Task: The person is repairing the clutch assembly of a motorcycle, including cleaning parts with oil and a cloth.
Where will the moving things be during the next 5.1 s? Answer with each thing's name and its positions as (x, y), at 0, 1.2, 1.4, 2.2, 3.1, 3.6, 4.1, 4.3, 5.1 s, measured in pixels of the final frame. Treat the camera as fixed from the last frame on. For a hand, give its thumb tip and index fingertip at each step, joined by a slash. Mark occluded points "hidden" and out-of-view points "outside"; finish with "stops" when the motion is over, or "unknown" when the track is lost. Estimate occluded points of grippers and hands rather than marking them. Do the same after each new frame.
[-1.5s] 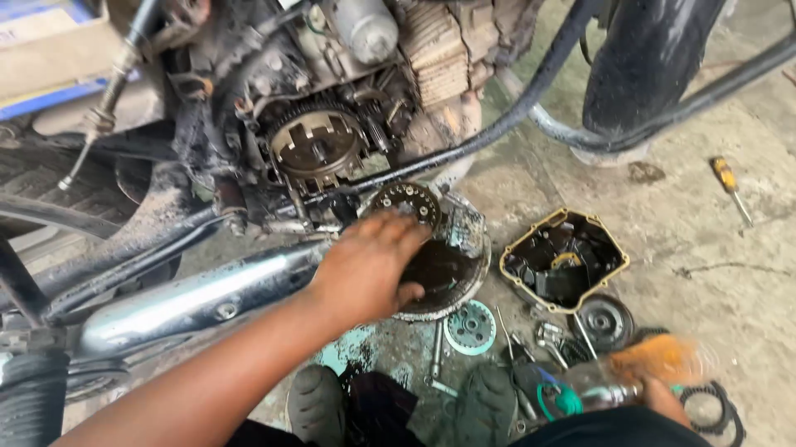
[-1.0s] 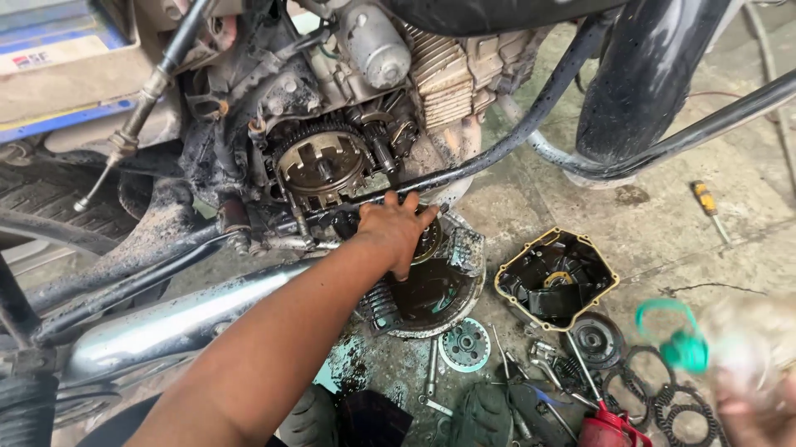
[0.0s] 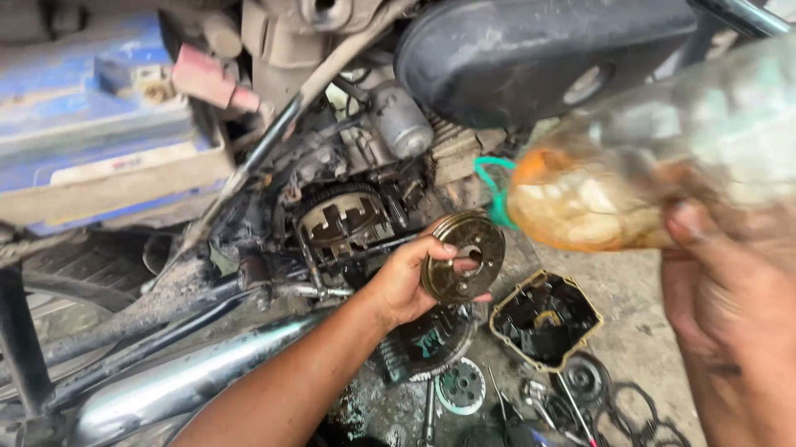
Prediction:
clear plastic oil bottle with green cap: (690, 155) (671, 136) (680, 155) (705, 164) (709, 126) (694, 110) (652, 112) (669, 108) (675, 97)
round metal clutch hub: (464, 257) (463, 238) (467, 239) (475, 262) (467, 262) (468, 262) (470, 264) (470, 266) (461, 261)
left hand: (448, 254)/(477, 224) (473, 237)/(475, 214) (482, 240)/(482, 216) (506, 270)/(504, 243) (477, 261)/(474, 245) (477, 259)/(474, 245) (480, 264)/(470, 247) (481, 266)/(468, 252) (456, 238)/(463, 250)
right hand: (664, 215)/(706, 150) (657, 186)/(695, 135) (664, 200)/(705, 140) (666, 229)/(705, 177) (643, 198)/(652, 168) (632, 181)/(646, 170) (594, 183)/(614, 171) (618, 182)/(633, 166) (612, 177)/(630, 148)

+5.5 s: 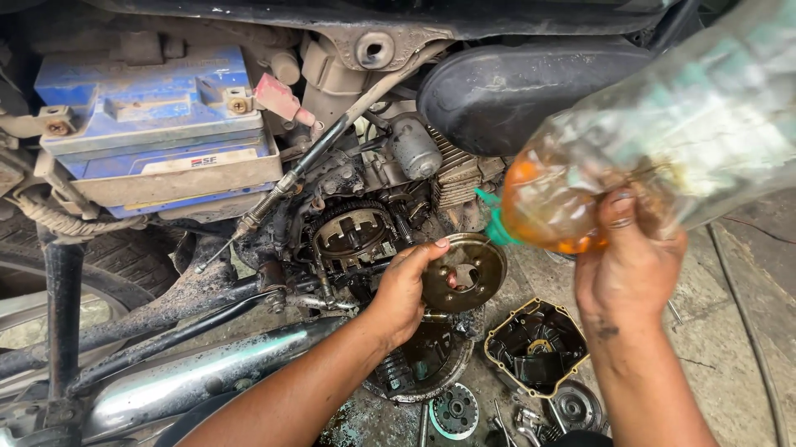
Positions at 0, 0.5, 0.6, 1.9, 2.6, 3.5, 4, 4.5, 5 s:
clear plastic oil bottle with green cap: (678, 130) (646, 139) (630, 143) (661, 137) (679, 128) (647, 123) (636, 123) (661, 120) (662, 122)
round metal clutch hub: (463, 273) (458, 257) (462, 263) (462, 269) (458, 266) (455, 272) (458, 269) (451, 270) (459, 275)
left hand: (441, 243)/(451, 256) (462, 267)/(461, 238) (462, 266)/(458, 236) (448, 247)/(461, 248) (461, 259)/(462, 250) (462, 273)/(447, 262) (464, 266)/(455, 265) (456, 263)/(438, 246) (442, 246)/(452, 253)
right hand: (612, 193)/(628, 179) (569, 210)/(576, 199) (565, 209)/(572, 195) (591, 199)/(594, 182) (606, 194)/(608, 182) (557, 207)/(562, 188) (548, 206)/(555, 191) (566, 198)/(571, 191) (564, 198)/(568, 189)

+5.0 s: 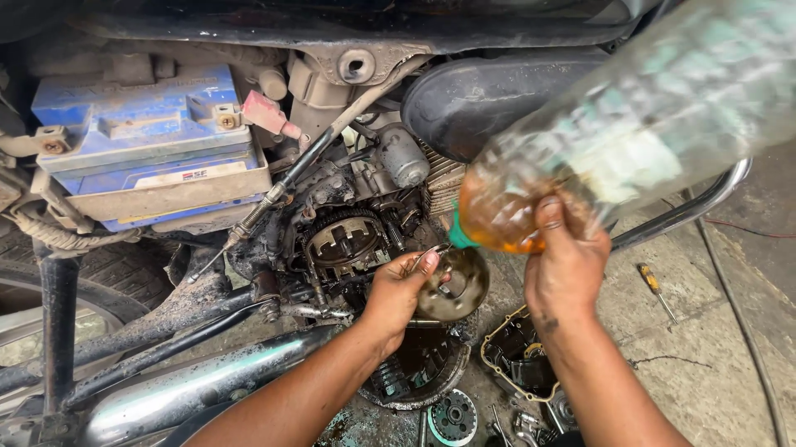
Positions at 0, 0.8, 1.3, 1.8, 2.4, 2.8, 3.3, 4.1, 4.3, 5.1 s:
clear plastic oil bottle with green cap: (634, 130) (617, 142) (596, 137) (598, 141) (636, 168) (638, 160) (627, 215) (612, 192) (609, 193) (654, 201)
round metal clutch hub: (450, 283) (447, 285) (440, 278) (446, 285) (457, 276) (473, 277) (491, 294) (468, 278) (466, 272) (485, 285)
left hand: (433, 255)/(443, 262) (448, 269)/(451, 267) (445, 266)/(434, 266) (437, 256)/(440, 263) (448, 263)/(446, 250) (450, 250)/(451, 250) (469, 251)/(470, 254) (450, 230)/(449, 247) (465, 233)/(448, 251) (472, 251)/(471, 257)
right hand: (547, 205)/(550, 196) (554, 201)/(559, 190) (534, 203)/(541, 189) (548, 207)/(556, 197) (596, 205)/(594, 196) (586, 203)/(582, 191) (606, 231)/(589, 208) (622, 214)/(616, 207) (623, 211)/(631, 190) (677, 234)/(675, 235)

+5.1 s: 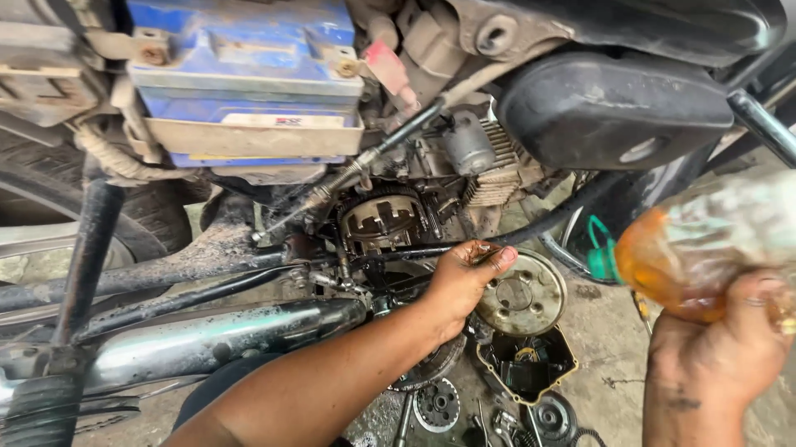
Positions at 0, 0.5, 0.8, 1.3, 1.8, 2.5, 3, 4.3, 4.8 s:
clear plastic oil bottle with green cap: (728, 246) (751, 246) (731, 242) (729, 226) (723, 224) (702, 216) (712, 217) (715, 207) (688, 200)
round metal clutch hub: (519, 292) (536, 294) (529, 301) (532, 294) (531, 294) (536, 289) (526, 291) (493, 268) (489, 284)
left hand: (513, 255)/(508, 260) (522, 270)/(523, 261) (531, 278)/(517, 265) (515, 260)/(523, 254) (519, 259)/(526, 255) (519, 263)/(525, 246) (526, 273)/(526, 253) (473, 228)/(473, 233) (484, 239)/(501, 252)
right hand: (745, 285)/(741, 285) (749, 266)/(744, 258) (728, 269)/(730, 257) (726, 254)/(730, 235) (729, 252)/(738, 231) (701, 251)/(710, 238) (702, 250)/(707, 237) (677, 250)/(680, 232) (642, 244)/(639, 219)

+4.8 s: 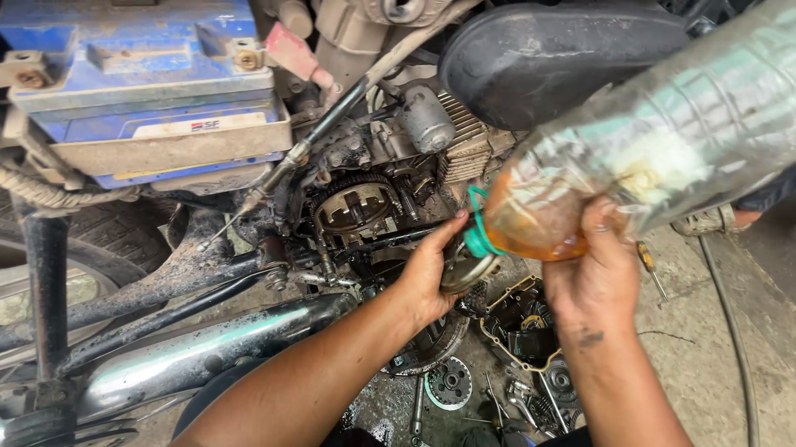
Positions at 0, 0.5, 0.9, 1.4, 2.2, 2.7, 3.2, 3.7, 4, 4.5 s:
clear plastic oil bottle with green cap: (647, 143) (698, 137) (718, 141) (738, 147) (711, 142) (731, 144) (721, 144) (694, 137) (680, 147) (684, 151)
round metal clutch hub: (469, 261) (461, 268) (461, 271) (484, 266) (468, 269) (466, 261) (461, 233) (459, 233) (478, 250) (491, 276)
left hand: (456, 216)/(476, 227) (427, 207)/(493, 245) (452, 225)/(498, 241) (468, 234)/(480, 234) (471, 236)/(465, 225) (460, 220)/(460, 219) (430, 206)/(440, 200) (440, 226)/(438, 208) (472, 232)/(474, 214) (495, 262)/(501, 249)
right hand: (606, 196)/(603, 170) (646, 187)/(648, 164) (664, 181)/(664, 174) (694, 179)/(692, 174) (659, 192)/(663, 180) (689, 190)/(692, 182) (654, 198)/(659, 189) (628, 201)/(634, 193) (628, 201)/(633, 189) (633, 201)/(637, 182)

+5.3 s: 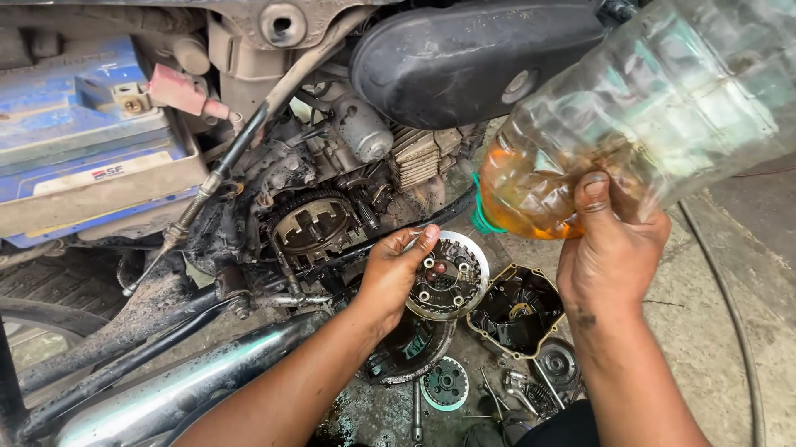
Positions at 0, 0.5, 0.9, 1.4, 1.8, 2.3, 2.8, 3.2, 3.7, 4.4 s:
clear plastic oil bottle with green cap: (641, 118) (629, 119) (628, 120) (610, 121) (607, 128) (578, 127) (574, 129) (570, 131) (571, 131) (590, 144)
round metal clutch hub: (444, 274) (454, 274) (459, 267) (457, 264) (441, 244) (437, 258) (434, 256) (440, 260) (439, 262) (460, 266)
left hand: (434, 230)/(442, 240) (446, 250)/(455, 237) (443, 268)/(456, 233) (439, 264)/(450, 227) (432, 251)/(432, 218) (428, 234)/(433, 236) (427, 251)/(433, 231) (435, 243)/(440, 236) (437, 241)/(442, 235) (447, 262)/(453, 236)
right hand: (592, 179)/(607, 152) (592, 172)/(604, 148) (587, 170)/(603, 149) (571, 178)/(584, 150) (569, 179)/(584, 158) (543, 182)/(549, 163) (528, 189)/(536, 169) (523, 192)/(525, 171) (526, 187)/(529, 173) (559, 178)/(568, 180)

